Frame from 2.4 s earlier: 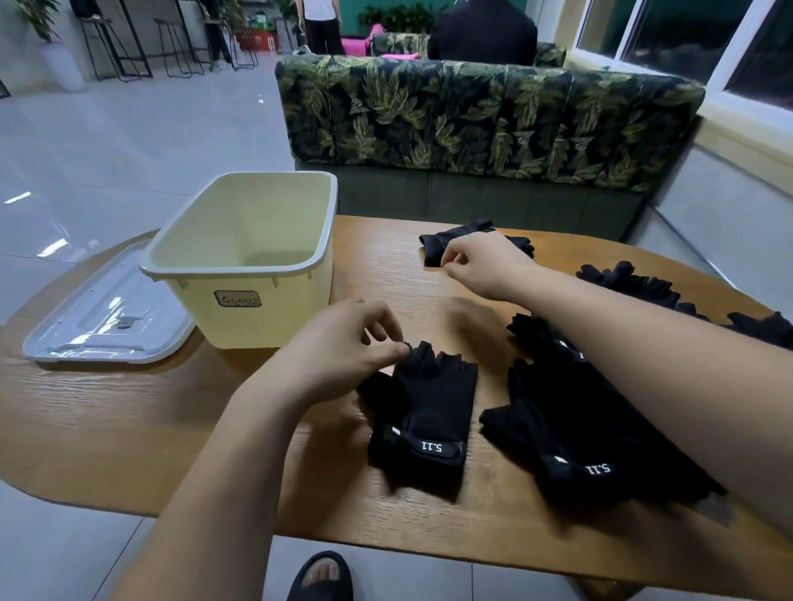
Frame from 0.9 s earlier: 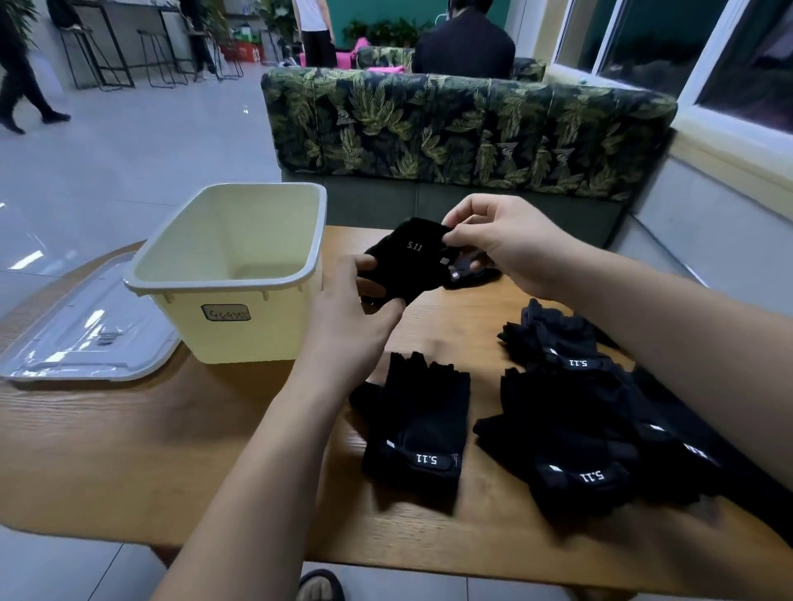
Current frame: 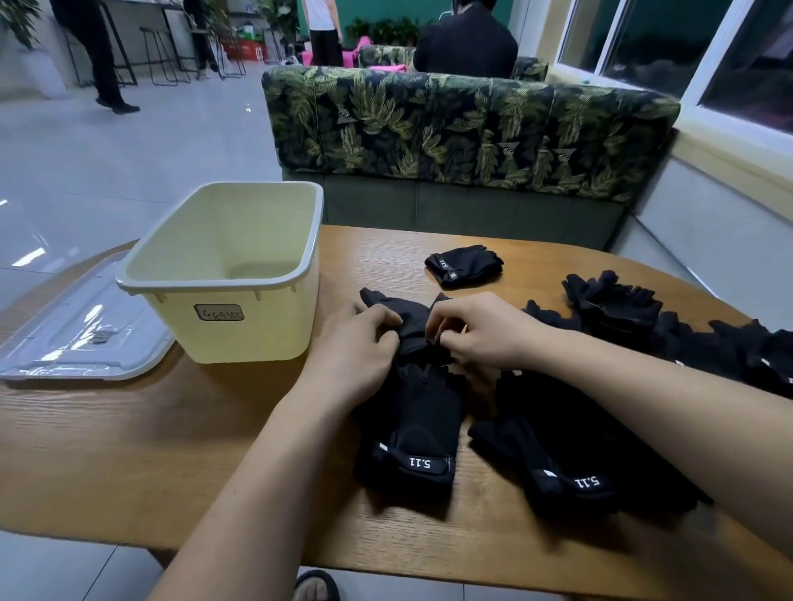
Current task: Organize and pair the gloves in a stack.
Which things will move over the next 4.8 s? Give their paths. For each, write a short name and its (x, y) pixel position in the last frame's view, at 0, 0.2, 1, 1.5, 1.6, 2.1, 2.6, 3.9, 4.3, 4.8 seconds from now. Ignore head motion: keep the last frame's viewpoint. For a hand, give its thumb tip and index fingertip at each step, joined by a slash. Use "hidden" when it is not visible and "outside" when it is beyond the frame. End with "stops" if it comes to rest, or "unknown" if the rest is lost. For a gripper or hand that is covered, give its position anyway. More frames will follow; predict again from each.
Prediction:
black fingerless glove: (409, 325) (414, 323) (404, 322) (409, 325) (407, 325) (404, 320) (408, 323) (419, 347) stops
black fingerless glove: (465, 265) (465, 265) (465, 265) (465, 265) (465, 265) (465, 265) (445, 265) (430, 209) (414, 275) (413, 276)
left hand: (392, 330)/(404, 322) (408, 330)/(410, 320) (377, 321)/(380, 323) (388, 337)/(393, 328) (388, 338)/(393, 326) (388, 336)/(393, 328) (387, 319)/(392, 316) (374, 275)/(386, 262) (407, 261)/(391, 215) (409, 266)/(406, 257)
right hand: (447, 335)/(433, 338) (452, 294)/(443, 298) (441, 282)/(449, 271) (393, 299)/(407, 302) (386, 299)/(401, 302) (402, 303)/(406, 286) (452, 268)/(457, 266) (464, 192)/(461, 195) (428, 245)/(417, 244) (449, 248)/(408, 324)

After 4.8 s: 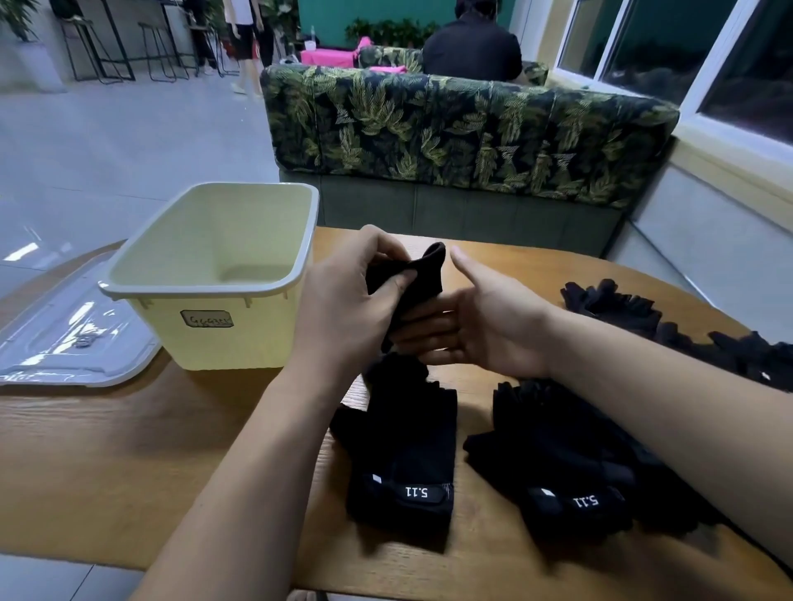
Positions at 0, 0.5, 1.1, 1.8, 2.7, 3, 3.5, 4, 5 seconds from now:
pale yellow plastic storage box: (221, 274) (221, 274) (221, 274) (221, 274) (221, 274) (221, 263) (183, 325) (177, 348) (177, 348)
black fingerless glove: (409, 288) (406, 310) (404, 319) (402, 324) (403, 343) stops
stacked pair of black fingerless gloves: (401, 456) (401, 456) (401, 456) (401, 456) (393, 456) (383, 465) (386, 459) (405, 464) (398, 497)
left hand: (405, 274)/(402, 265) (391, 343)/(407, 331) (403, 347)/(411, 350) (387, 338)/(385, 321) (314, 264)/(318, 232) (269, 283)/(253, 295) (211, 380)/(210, 389) (348, 497)/(364, 467) (391, 507)/(386, 450)
right hand: (447, 255)/(403, 333) (429, 251)/(411, 291) (409, 316)/(414, 290) (420, 309)/(418, 275) (383, 390)/(392, 374) (378, 444)/(389, 422) (387, 485)/(397, 457) (396, 529)/(408, 456) (430, 480)/(430, 469)

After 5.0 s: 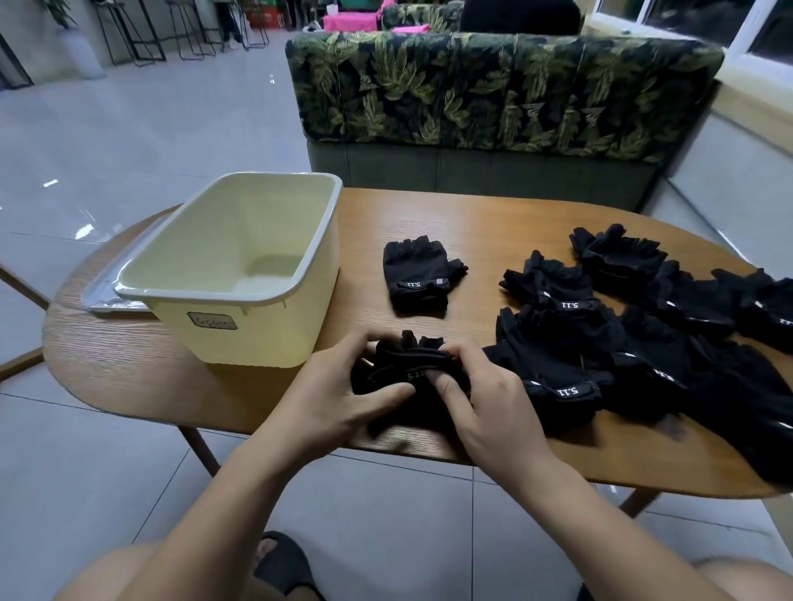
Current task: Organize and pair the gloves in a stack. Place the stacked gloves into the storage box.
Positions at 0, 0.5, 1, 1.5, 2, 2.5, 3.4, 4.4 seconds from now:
stacked pair of black fingerless gloves: (411, 382) (405, 396) (408, 398) (402, 405) (345, 271) (270, 217) (296, 264) (296, 262)
left hand: (406, 387)/(402, 347) (407, 363)/(400, 360) (422, 373)/(408, 357) (411, 389)/(396, 375) (351, 250)/(341, 231) (272, 206)/(272, 194) (289, 249)/(299, 242) (295, 251)/(293, 241)
right hand: (437, 371)/(437, 364) (420, 367)/(437, 359) (434, 366)/(448, 372) (416, 384)/(416, 341) (361, 239)/(367, 217) (316, 197)/(315, 167) (319, 207)/(325, 188) (322, 208)/(326, 187)

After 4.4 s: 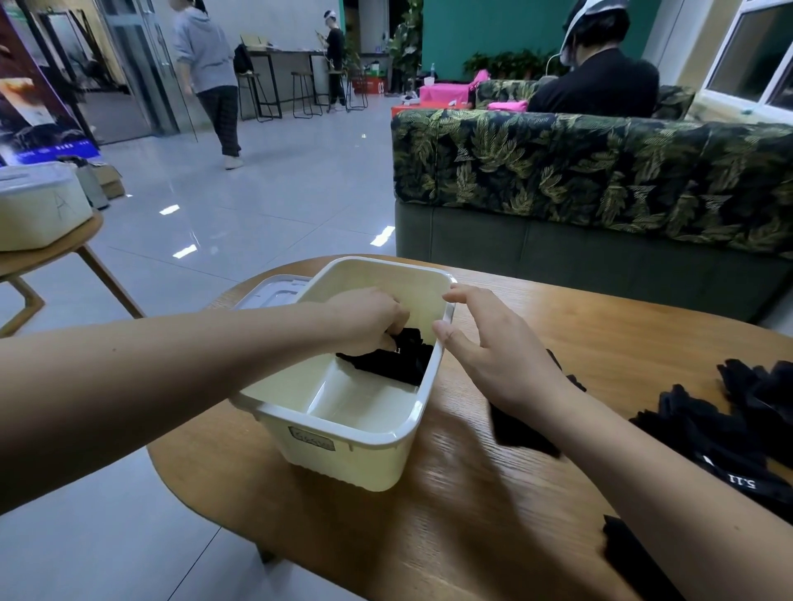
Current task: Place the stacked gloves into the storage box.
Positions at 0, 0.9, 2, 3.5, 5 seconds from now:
stacked pair of black fingerless gloves: (393, 357) (386, 365) (381, 383) (385, 367) (390, 353)
left hand: (392, 344)/(392, 332) (391, 343)/(391, 339) (398, 319)/(396, 319) (370, 334)/(388, 342) (378, 334)/(379, 333)
right hand: (441, 322)/(445, 294) (441, 322)/(445, 295) (517, 376)/(506, 359) (424, 314)/(399, 308) (432, 315)/(406, 325)

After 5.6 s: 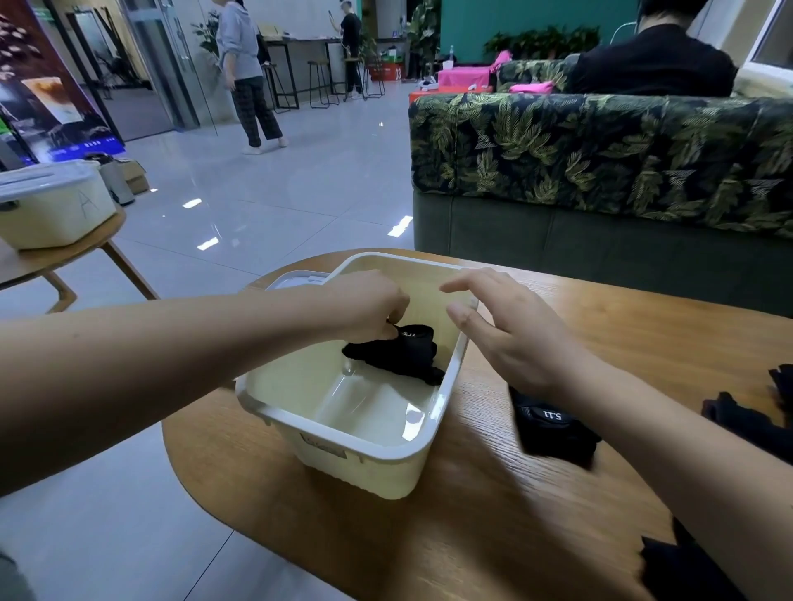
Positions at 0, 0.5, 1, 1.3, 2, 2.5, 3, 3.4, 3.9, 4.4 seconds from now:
black fingerless glove: (553, 424) (553, 424) (563, 405) (572, 437) (577, 520) (565, 495) (566, 491) (574, 502) (615, 469) (460, 332)
left hand: (390, 331)/(388, 318) (399, 316)/(396, 309) (511, 342)/(496, 332) (550, 432)/(552, 422) (506, 487)/(518, 471) (520, 431)/(510, 442) (530, 452)/(504, 444) (543, 461)/(519, 442) (579, 430)/(556, 394) (430, 272)/(428, 280)
right hand: (454, 304)/(441, 292) (550, 354)/(536, 337) (538, 441)/(546, 414) (549, 467)/(542, 437) (577, 526)/(559, 442) (562, 434)/(567, 443) (559, 437)/(567, 423) (574, 466)/(571, 448) (611, 439)/(600, 414) (483, 301)/(493, 271)

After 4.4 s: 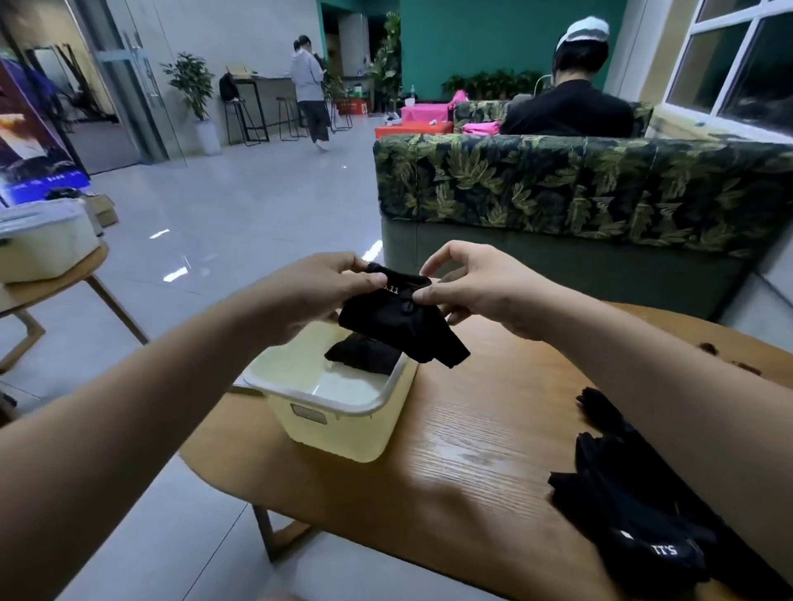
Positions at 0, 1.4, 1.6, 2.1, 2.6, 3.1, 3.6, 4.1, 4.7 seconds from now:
black fingerless glove: (400, 317) (344, 396) (343, 391) (343, 377) stops
stacked pair of black fingerless gloves: (632, 511) (632, 511) (632, 511) (632, 511) (632, 511) (609, 510) (589, 514) (572, 498) (560, 513)
left hand: (382, 281)/(381, 287) (353, 388)/(364, 376) (356, 376)/(363, 367) (434, 314)/(431, 318) (593, 436)/(584, 431) (647, 592)/(640, 537) (598, 552)/(593, 526) (597, 518)/(583, 469) (581, 518)/(563, 486)
right hand: (418, 299)/(427, 278) (380, 331)/(375, 317) (380, 327)/(376, 316) (473, 342)/(466, 329) (620, 456)/(616, 441) (663, 503)/(645, 489) (620, 596)/(616, 500) (626, 512)/(628, 503) (599, 506)/(607, 474)

